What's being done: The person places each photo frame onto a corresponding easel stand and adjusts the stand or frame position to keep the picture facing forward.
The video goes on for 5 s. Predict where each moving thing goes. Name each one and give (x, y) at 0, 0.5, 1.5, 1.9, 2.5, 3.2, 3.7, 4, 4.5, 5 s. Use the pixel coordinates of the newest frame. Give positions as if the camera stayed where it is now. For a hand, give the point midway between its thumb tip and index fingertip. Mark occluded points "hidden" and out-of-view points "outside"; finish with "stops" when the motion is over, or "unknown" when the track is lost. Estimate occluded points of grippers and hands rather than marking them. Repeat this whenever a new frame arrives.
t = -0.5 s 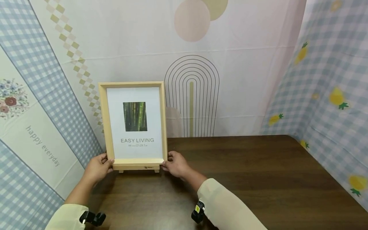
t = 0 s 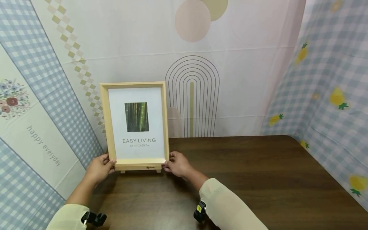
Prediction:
wooden photo frame with bamboo picture: (136, 125) (137, 124) (137, 125) (140, 124) (141, 125) (146, 125) (148, 125) (151, 125) (154, 125) (158, 127)
small wooden easel stand: (139, 168) (139, 168) (138, 168) (141, 168) (142, 168) (145, 169) (148, 169) (150, 170) (153, 170) (156, 172)
right hand: (167, 159) (167, 160) (167, 162) (170, 161) (170, 162) (173, 162) (176, 163) (178, 163) (182, 163) (185, 166)

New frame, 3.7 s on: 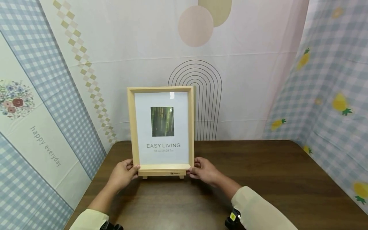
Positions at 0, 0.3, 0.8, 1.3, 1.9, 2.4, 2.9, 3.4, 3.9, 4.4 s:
wooden photo frame with bamboo picture: (162, 128) (164, 129) (168, 129) (171, 130) (177, 130) (179, 130) (183, 130) (186, 130) (189, 130) (191, 130)
small wooden easel stand: (163, 173) (164, 173) (168, 174) (170, 175) (175, 176) (177, 176) (181, 175) (184, 176) (186, 176) (188, 176)
left hand: (139, 163) (141, 162) (144, 162) (147, 164) (152, 164) (155, 164) (158, 164) (161, 165) (164, 165) (166, 165)
right hand: (191, 166) (193, 166) (196, 166) (200, 169) (205, 169) (207, 168) (210, 169) (213, 169) (215, 169) (218, 169)

